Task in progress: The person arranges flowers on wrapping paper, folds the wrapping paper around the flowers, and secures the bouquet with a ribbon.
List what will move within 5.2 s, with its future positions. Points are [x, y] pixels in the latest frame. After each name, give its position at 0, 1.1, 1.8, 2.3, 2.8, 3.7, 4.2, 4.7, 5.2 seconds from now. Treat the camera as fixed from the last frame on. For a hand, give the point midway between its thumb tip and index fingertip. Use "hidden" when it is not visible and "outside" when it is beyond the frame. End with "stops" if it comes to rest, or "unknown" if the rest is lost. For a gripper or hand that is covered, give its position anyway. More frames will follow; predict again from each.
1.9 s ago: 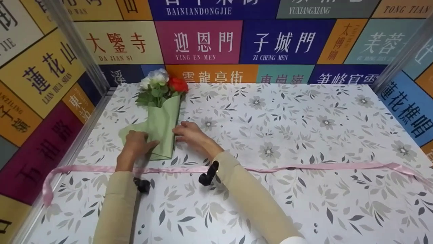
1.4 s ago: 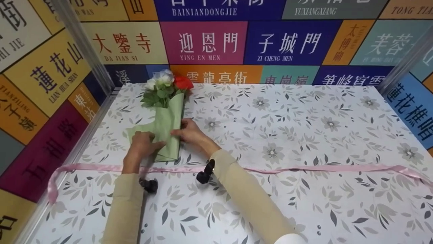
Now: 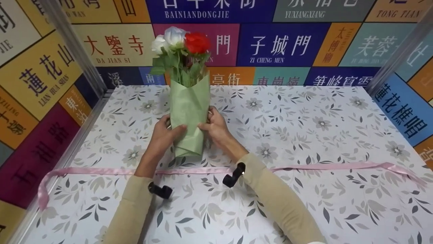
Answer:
flower bouquet in green wrapping paper: [188, 95] [243, 80] [253, 85] [255, 91] [261, 116] [258, 148] [260, 149] stops
left hand: [186, 116] [231, 109] [246, 111] [247, 113] [254, 126] [248, 155] [246, 155] [232, 167] [228, 166]
right hand: [204, 115] [247, 109] [258, 110] [264, 113] [273, 127] [269, 158] [275, 156] [292, 161] [303, 169]

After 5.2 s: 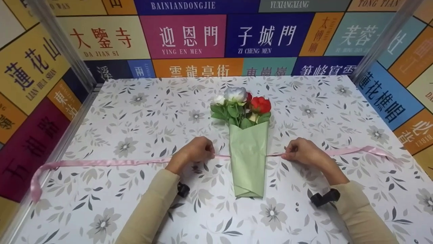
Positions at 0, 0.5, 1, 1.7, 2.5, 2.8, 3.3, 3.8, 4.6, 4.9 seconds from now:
pink satin ribbon: [225, 157] [223, 153] [225, 150] [224, 150] [225, 140] [226, 140] [226, 134] [223, 135] [225, 132] [226, 130]
left hand: [217, 154] [216, 148] [216, 148] [214, 144] [220, 125] [225, 125] [229, 120] [225, 124] [230, 120] [230, 119]
right hand: [289, 154] [295, 153] [296, 153] [307, 150] [312, 136] [305, 124] [292, 126] [278, 117] [249, 114] [236, 114]

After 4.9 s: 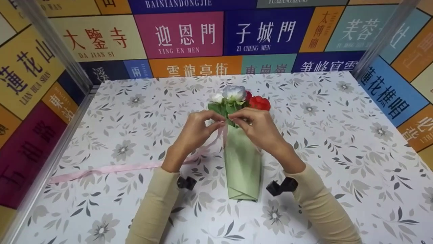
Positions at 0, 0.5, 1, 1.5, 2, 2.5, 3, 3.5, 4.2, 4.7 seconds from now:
right hand: [235, 115] [232, 118] [232, 122] [231, 124] [234, 124] [230, 128] [233, 124] [236, 131] [241, 133] [247, 135]

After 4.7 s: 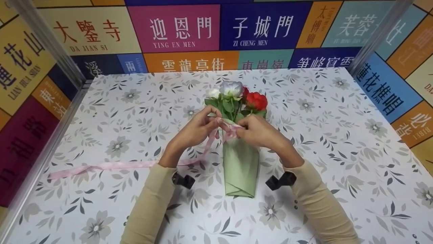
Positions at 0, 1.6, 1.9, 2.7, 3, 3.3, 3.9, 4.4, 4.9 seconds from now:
pink satin ribbon: [229, 130] [234, 127] [237, 139] [235, 140] [234, 140] [235, 140] [236, 138] stops
left hand: [225, 118] [215, 119] unknown
right hand: [244, 131] [268, 126] [308, 142] [307, 143] [300, 139] [287, 139] [284, 137] [278, 119] [272, 117]

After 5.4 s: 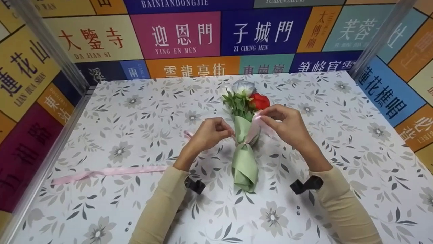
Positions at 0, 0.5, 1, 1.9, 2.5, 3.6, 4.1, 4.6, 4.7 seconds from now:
pink satin ribbon: [241, 144] [240, 144] [235, 141] [232, 141] stops
left hand: [237, 130] [238, 129] [238, 129] [240, 129] [233, 124] [218, 133] [208, 123] [207, 146] [211, 150]
right hand: [264, 114] [252, 105] [240, 102] [239, 130] [241, 125] [241, 132] [246, 124] [249, 119] [248, 119]

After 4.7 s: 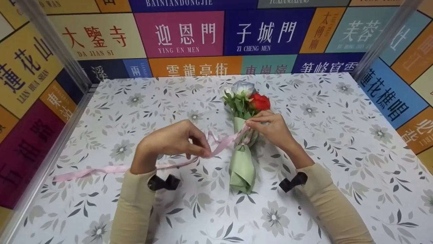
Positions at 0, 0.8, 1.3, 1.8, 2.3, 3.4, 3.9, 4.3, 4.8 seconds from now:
left hand: [214, 149] [213, 91] [229, 128] [262, 153] [246, 129] [243, 131] [238, 132] [233, 131] [230, 132]
right hand: [251, 119] [251, 120] [252, 119] [251, 120] [248, 122] [257, 143] [255, 164] [263, 164] [293, 161]

